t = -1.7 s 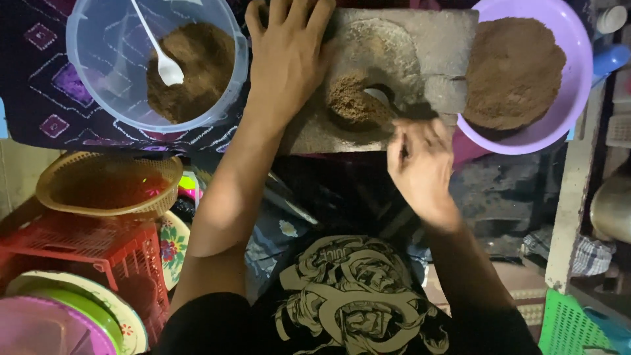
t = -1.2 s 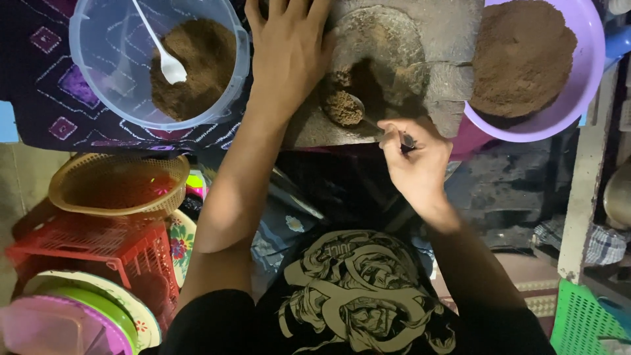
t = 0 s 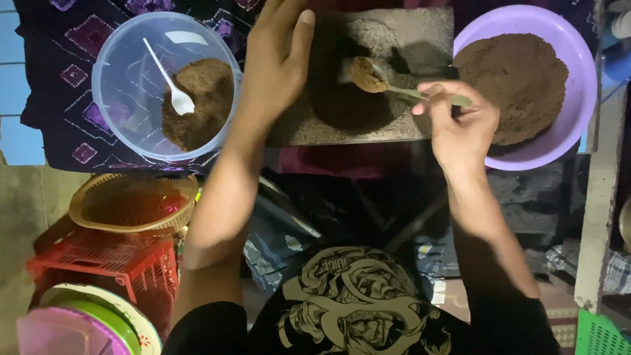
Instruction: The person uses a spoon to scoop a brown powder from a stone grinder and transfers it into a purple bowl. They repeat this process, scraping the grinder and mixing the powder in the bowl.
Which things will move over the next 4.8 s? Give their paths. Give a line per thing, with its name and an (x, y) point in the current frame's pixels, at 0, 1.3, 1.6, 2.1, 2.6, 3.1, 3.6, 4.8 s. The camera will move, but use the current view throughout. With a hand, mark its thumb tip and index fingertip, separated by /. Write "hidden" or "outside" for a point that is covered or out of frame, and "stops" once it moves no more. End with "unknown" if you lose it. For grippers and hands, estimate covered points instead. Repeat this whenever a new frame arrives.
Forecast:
metal spoon: (404, 91) (540, 108) (607, 127) (546, 147) (554, 115) (544, 88) (536, 134) (474, 96)
left hand: (306, 13)/(320, 3) (417, 49)/(471, 29) (491, 59)/(527, 45) (471, 103)/(511, 68) (470, 100)/(510, 67) (465, 100)/(499, 69) (472, 97)/(500, 68) outside
right hand: (435, 87)/(420, 89) (583, 110)/(565, 104) outside (570, 165)/(557, 155) (563, 133)/(552, 130) (547, 103)/(540, 100) (557, 147)/(546, 146) (521, 96)/(495, 95)

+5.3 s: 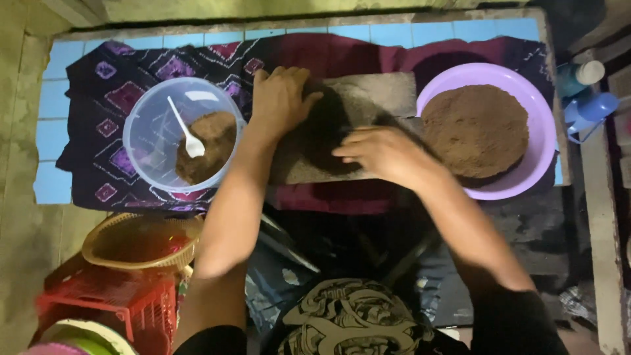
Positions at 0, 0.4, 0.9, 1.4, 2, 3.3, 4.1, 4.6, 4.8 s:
metal spoon: (382, 146) (351, 155) (372, 144) (358, 173) (364, 148) (380, 119) (479, 116) (536, 141) (523, 148)
left hand: (317, 98)/(307, 80) (317, 109)/(307, 96) (318, 116)/(310, 100) (319, 113)/(308, 102) (324, 91)/(309, 85) (304, 110)/(336, 92) (393, 85)/(434, 70) (476, 128)/(483, 95) (456, 132)/(474, 107)
right hand: (344, 156)/(334, 155) (360, 170)/(353, 171) (379, 158)/(381, 160) (372, 177)/(369, 178) (390, 143)/(381, 147) (410, 103)/(403, 112) (532, 108)/(513, 114) (555, 164)/(550, 161) (548, 182)/(545, 178)

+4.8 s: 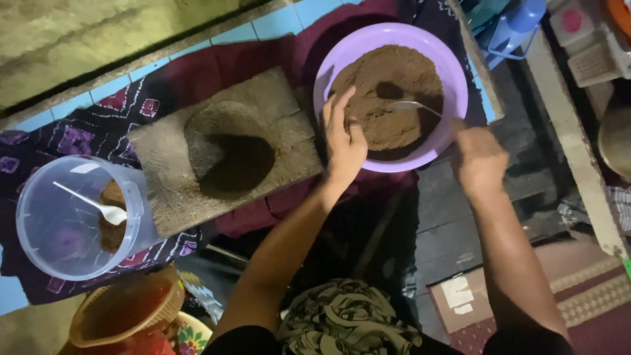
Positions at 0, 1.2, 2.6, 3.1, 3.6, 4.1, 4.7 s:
metal spoon: (427, 108) (396, 124) (432, 64) (432, 99) (440, 106) (428, 111) (243, 147)
left hand: (350, 119)/(353, 90) (338, 119)/(346, 101) (336, 118)/(344, 101) (339, 114)/(347, 93) (335, 102)/(351, 84) (327, 104)/(346, 75) (173, 115)/(163, 93)
right hand: (460, 136)/(457, 133) (429, 137)/(420, 128) (449, 78)/(450, 78) (452, 118)/(452, 108) (466, 117)/(460, 126) (489, 134)/(478, 136) (269, 162)/(254, 156)

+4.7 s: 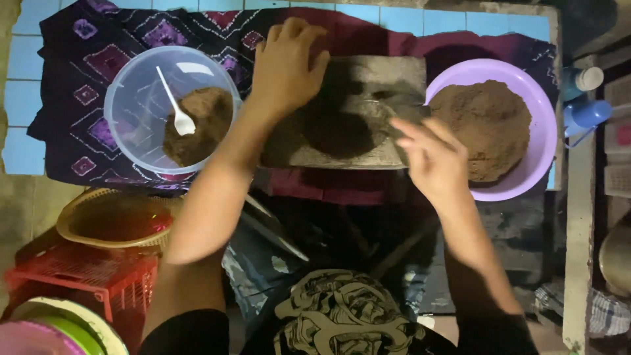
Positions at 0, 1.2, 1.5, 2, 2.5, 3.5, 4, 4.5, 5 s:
metal spoon: (390, 112) (369, 141) (363, 150) (350, 174) (347, 159) (396, 98) (412, 108) (547, 130) (512, 146)
left hand: (324, 54)/(323, 30) (319, 106)/(306, 93) (319, 106)/(308, 92) (322, 98)/(308, 82) (324, 81)/(310, 63) (285, 73)/(314, 53) (322, 75)/(363, 58) (440, 68)/(477, 55) (462, 139)/(489, 96)
right hand: (408, 136)/(397, 125) (385, 151)/(383, 144) (395, 186)/(386, 188) (375, 176)/(365, 174) (379, 157)/(369, 162) (438, 88)/(425, 93) (453, 100)/(442, 103) (595, 132)/(575, 136) (539, 174)/(531, 173)

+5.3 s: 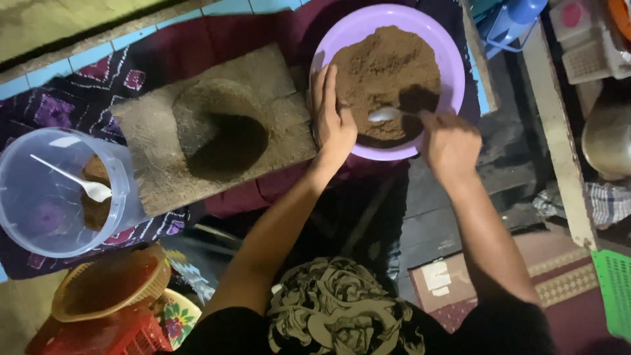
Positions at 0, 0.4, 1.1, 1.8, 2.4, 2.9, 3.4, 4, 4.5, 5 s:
metal spoon: (404, 114) (422, 53) (394, 48) (426, 78) (313, 97) (259, 135) (218, 163) (238, 139) (227, 142) (226, 158)
left hand: (339, 108)/(334, 66) (341, 103)/(335, 66) (336, 95)/(332, 66) (347, 89)/(346, 61) (199, 94)/(226, 57) (186, 101)/(163, 89) (181, 134)/(157, 126) (177, 143)/(157, 138) stops
right hand: (435, 122)/(427, 111) (442, 82)/(441, 100) (419, 71)/(420, 88) (452, 94)/(443, 89) (354, 101)/(348, 103) (188, 158)/(217, 166) (224, 176)/(257, 171) (281, 163)/(242, 141) (265, 159)/(232, 142) (232, 165)/(256, 158)

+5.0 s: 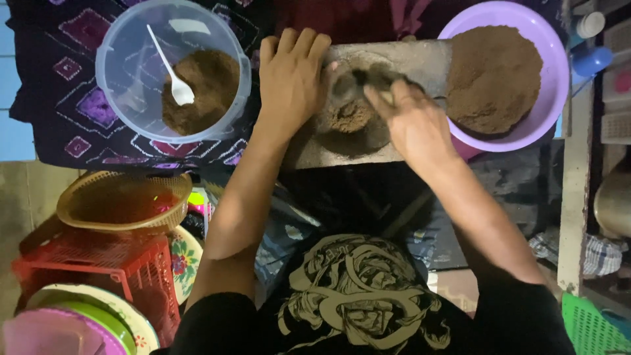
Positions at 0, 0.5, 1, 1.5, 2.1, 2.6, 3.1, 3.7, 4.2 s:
metal spoon: (367, 90) (377, 82) (366, 127) (351, 138) (359, 113) (393, 70) (415, 52) (593, 60) (573, 95)
left hand: (335, 61)/(324, 48) (333, 58)/(322, 49) (331, 57)/(320, 42) (326, 48)/(319, 34) (331, 31)/(320, 17) outside (316, 31)/(361, 5) outside (542, 36)/(543, 16)
right hand: (376, 97)/(392, 100) (399, 112)/(389, 77) (396, 154)/(397, 167) (382, 156)/(362, 145) (382, 114)/(366, 111) (421, 72)/(403, 67) (459, 50)/(428, 55) outside/(610, 67) (589, 107)/(578, 103)

